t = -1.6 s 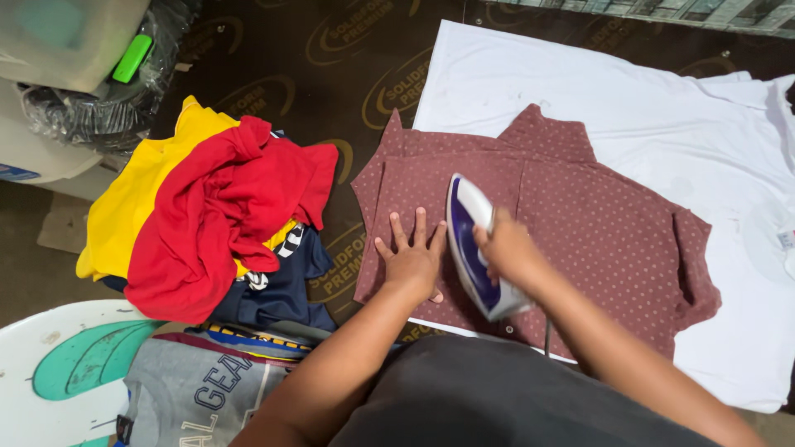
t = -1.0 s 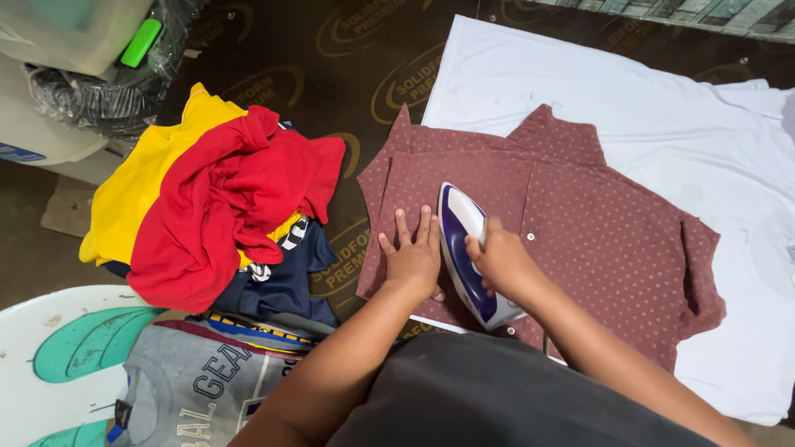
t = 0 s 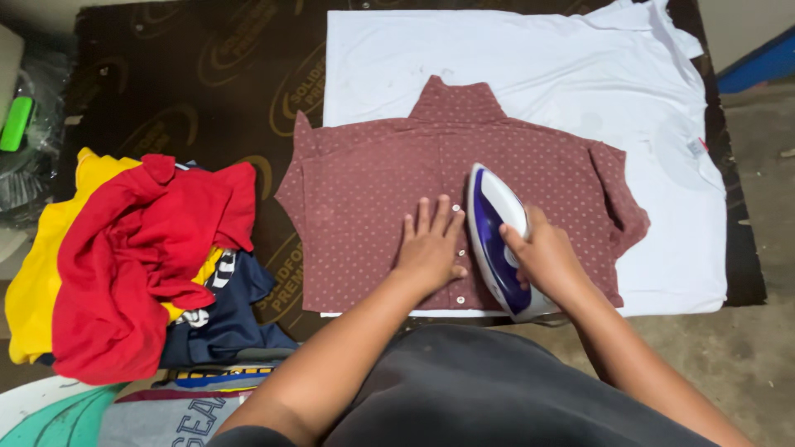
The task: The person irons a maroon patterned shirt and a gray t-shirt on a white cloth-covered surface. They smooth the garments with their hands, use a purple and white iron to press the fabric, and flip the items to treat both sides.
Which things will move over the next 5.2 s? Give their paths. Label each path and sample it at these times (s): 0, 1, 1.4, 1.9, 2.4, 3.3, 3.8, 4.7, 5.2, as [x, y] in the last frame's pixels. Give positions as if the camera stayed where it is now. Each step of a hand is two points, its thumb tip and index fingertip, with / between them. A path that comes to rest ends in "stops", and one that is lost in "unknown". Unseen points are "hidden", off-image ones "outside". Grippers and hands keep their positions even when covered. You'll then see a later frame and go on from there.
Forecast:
purple and white iron: [507, 246] [529, 251] [551, 239] [536, 191] [522, 206] [619, 203] [710, 243] [717, 259] [705, 242]
maroon patterned shirt: [457, 205] [457, 205] [457, 205] [457, 205] [457, 205] [457, 205] [457, 205] [424, 212] [400, 214]
left hand: [463, 275]/[457, 207] [477, 287]/[470, 211] [481, 286]/[472, 210] [482, 281]/[471, 205] [482, 287]/[471, 209] [545, 270]/[551, 209] [605, 242]/[620, 217] [517, 216]/[517, 212] [534, 248]/[503, 230]
right hand: [502, 227]/[517, 220] [521, 227]/[536, 223] [543, 215]/[560, 215] [531, 166]/[545, 166] [510, 186]/[523, 181] [603, 180]/[616, 183] [704, 230]/[715, 221] [680, 234]/[706, 203] [527, 240]/[495, 209]

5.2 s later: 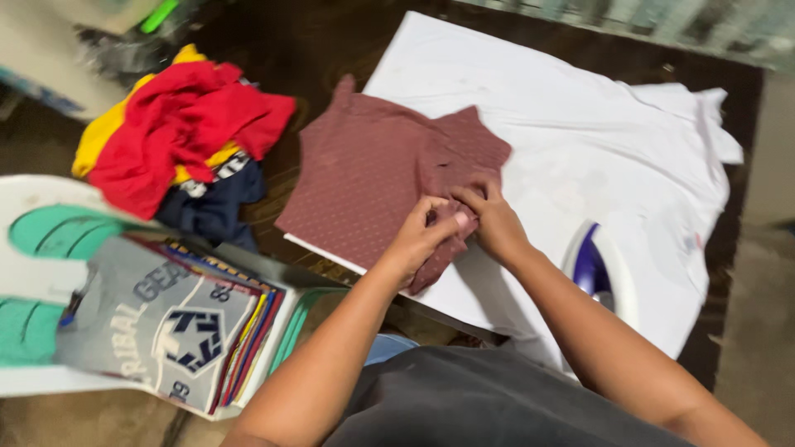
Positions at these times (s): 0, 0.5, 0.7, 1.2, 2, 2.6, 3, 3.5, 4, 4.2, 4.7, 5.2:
maroon patterned shirt: [395, 184] [376, 168] [303, 98] [231, 81] [212, 74] stops
gray Tribal Gear t-shirt: [161, 320] [161, 320] [161, 320] [161, 320] [147, 245] [149, 239] [55, 216] [243, 214] [415, 196] [463, 206] [473, 164] [470, 167]
left hand: [460, 222]/[451, 207] [362, 199]/[369, 193] [233, 105]/[253, 94] [160, 137]/[158, 125] [192, 325]/[187, 327] [202, 298]/[204, 304] [73, 260]/[74, 259] [247, 184]/[244, 177] [391, 136]/[423, 148] [438, 145]/[460, 150] [349, 101]/[360, 98] [421, 174]/[415, 173]
right hand: [471, 232]/[453, 189] [356, 141]/[347, 114] [268, 61]/[261, 32] [205, 134]/[186, 98] [243, 246]/[242, 233] [239, 226]/[243, 223] [175, 150]/[185, 157] [323, 162]/[312, 150] [511, 156]/[467, 147] [555, 170]/[524, 158] [625, 149]/[652, 141] [473, 230]/[504, 179]

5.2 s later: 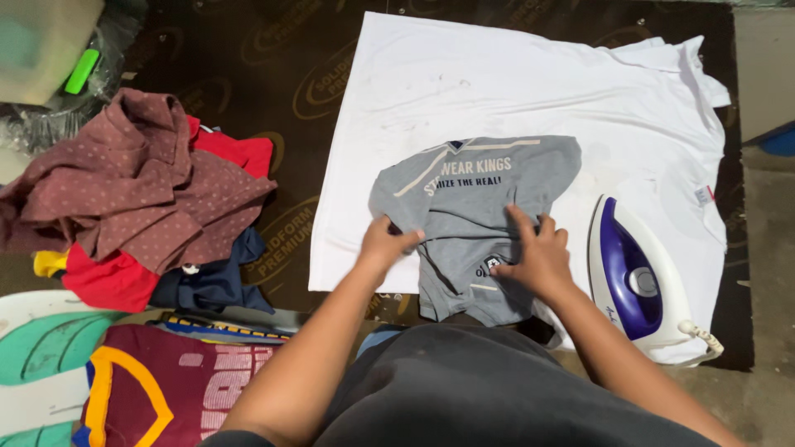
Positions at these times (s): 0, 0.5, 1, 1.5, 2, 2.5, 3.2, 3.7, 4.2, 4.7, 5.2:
gray Tribal Gear t-shirt: [478, 217] [475, 224] [476, 217] [471, 221] [449, 192] [445, 208] [453, 194] [461, 176] [465, 182] [463, 176] [468, 166]
left hand: [423, 234]/[412, 227] [402, 275]/[378, 221] [408, 296]/[407, 286] [437, 286]/[413, 274] [379, 214]/[388, 206] [401, 177]/[390, 161] [354, 153]/[360, 140] [346, 154]/[368, 146] [338, 141]/[359, 139] [300, 124]/[288, 108] [317, 100]/[317, 93]
right hand: [495, 276]/[512, 212] [517, 217]/[522, 198] [513, 314]/[527, 294] [504, 284]/[519, 265] [528, 223]/[527, 224] [545, 165]/[544, 157] [557, 183]/[534, 199] [595, 162]/[590, 183] [613, 156]/[600, 160] [650, 155]/[653, 132] [659, 110]/[668, 108]

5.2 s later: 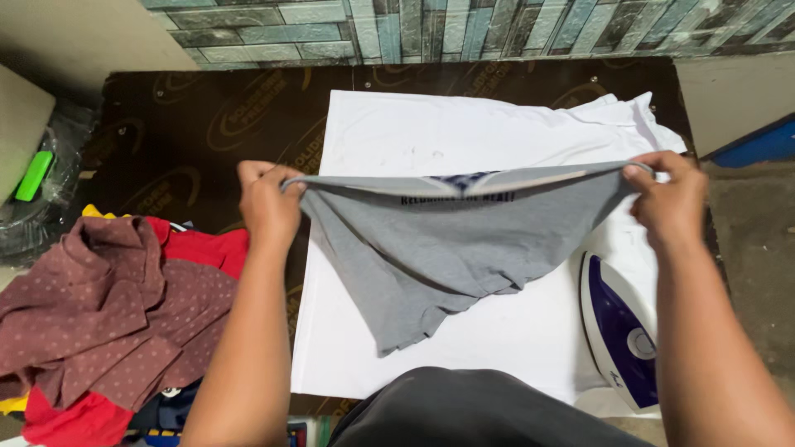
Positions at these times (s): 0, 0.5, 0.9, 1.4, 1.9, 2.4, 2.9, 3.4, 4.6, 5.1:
gray Tribal Gear t-shirt: [457, 238] [499, 121] [474, 184] [468, 194] [432, 221] [425, 244] [439, 269] [439, 269] [442, 264] [444, 265]
left hand: [298, 186]/[297, 180] [206, 145]/[226, 160] [319, 269]/[324, 271] [350, 208]/[356, 209] [260, 256]/[255, 241] [325, 278]/[317, 273] [322, 336]/[293, 336] [421, 289]/[418, 272] [458, 257]/[459, 238] [474, 187]/[494, 154]
right hand: [626, 168]/[633, 166] [768, 151]/[767, 159] [581, 259]/[583, 259] [567, 247]/[574, 249] [634, 268]/[630, 280] [544, 301]/[559, 289] [584, 327]/[581, 317] [510, 281]/[511, 271] [551, 209]/[550, 199] [524, 217]/[525, 215]

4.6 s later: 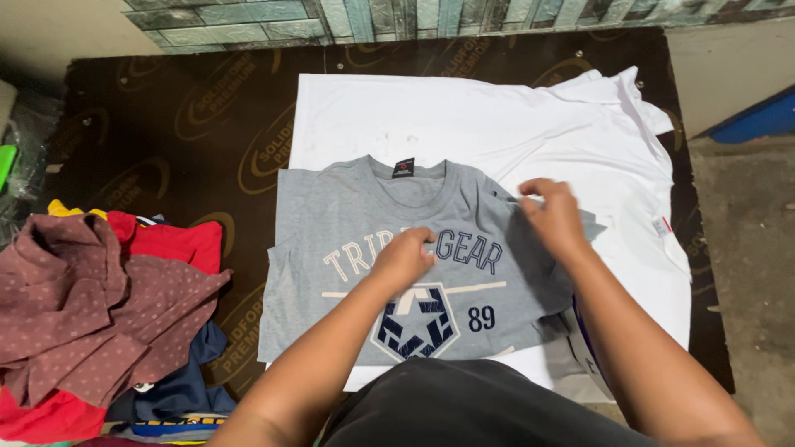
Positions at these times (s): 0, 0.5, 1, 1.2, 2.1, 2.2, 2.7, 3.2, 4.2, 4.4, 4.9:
purple and white iron: [594, 348] [594, 348] [594, 348] [594, 348] [594, 348] [594, 348] [654, 320] [661, 325] [657, 325] [657, 325] [646, 310]
gray Tribal Gear t-shirt: [416, 261] [416, 262] [417, 254] [414, 249] [420, 252] [423, 246] [432, 251] [433, 259] [426, 260] [426, 268] [433, 262]
left hand: [431, 254]/[432, 234] [446, 182]/[466, 146] [452, 157]/[457, 153] [473, 169]/[467, 160] [476, 209]/[473, 186] [475, 237]/[475, 219] [533, 304]/[538, 292] [579, 339]/[584, 334] [414, 350]/[423, 342] [409, 360]/[414, 354] [522, 302]/[519, 296]
right hand: [528, 203]/[527, 192] [500, 211]/[501, 209] [568, 169]/[578, 165] [519, 184]/[525, 163] [584, 208]/[600, 208] [578, 234]/[602, 227] [657, 301]/[692, 277] [659, 299]/[691, 276] [552, 327]/[569, 334] [561, 346]/[578, 357] [642, 294]/[668, 278]

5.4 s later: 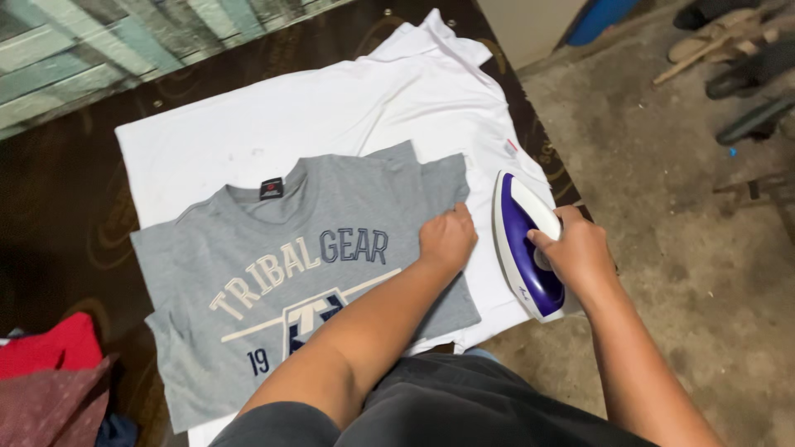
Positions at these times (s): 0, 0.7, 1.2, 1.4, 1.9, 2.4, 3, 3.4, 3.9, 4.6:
purple and white iron: [532, 246] [491, 235] [464, 243] [446, 226] [468, 220] [485, 237] [452, 263] [413, 249] [394, 247] [374, 241]
gray Tribal Gear t-shirt: [304, 273] [319, 285] stops
left hand: [468, 224]/[461, 218] [425, 267]/[418, 234] [398, 310]/[370, 235] [399, 311]/[371, 237] [399, 311]/[372, 237] [397, 310]/[370, 237] [378, 312]/[339, 238] [356, 335]/[315, 257] stops
right hand: [532, 235]/[556, 215] [484, 213]/[495, 209] [443, 227]/[463, 213] [424, 206]/[446, 198] [455, 195]/[479, 193] [468, 209]/[493, 219] [429, 243]/[450, 233] [388, 238]/[389, 203] [367, 236]/[370, 201] [343, 230]/[345, 193]

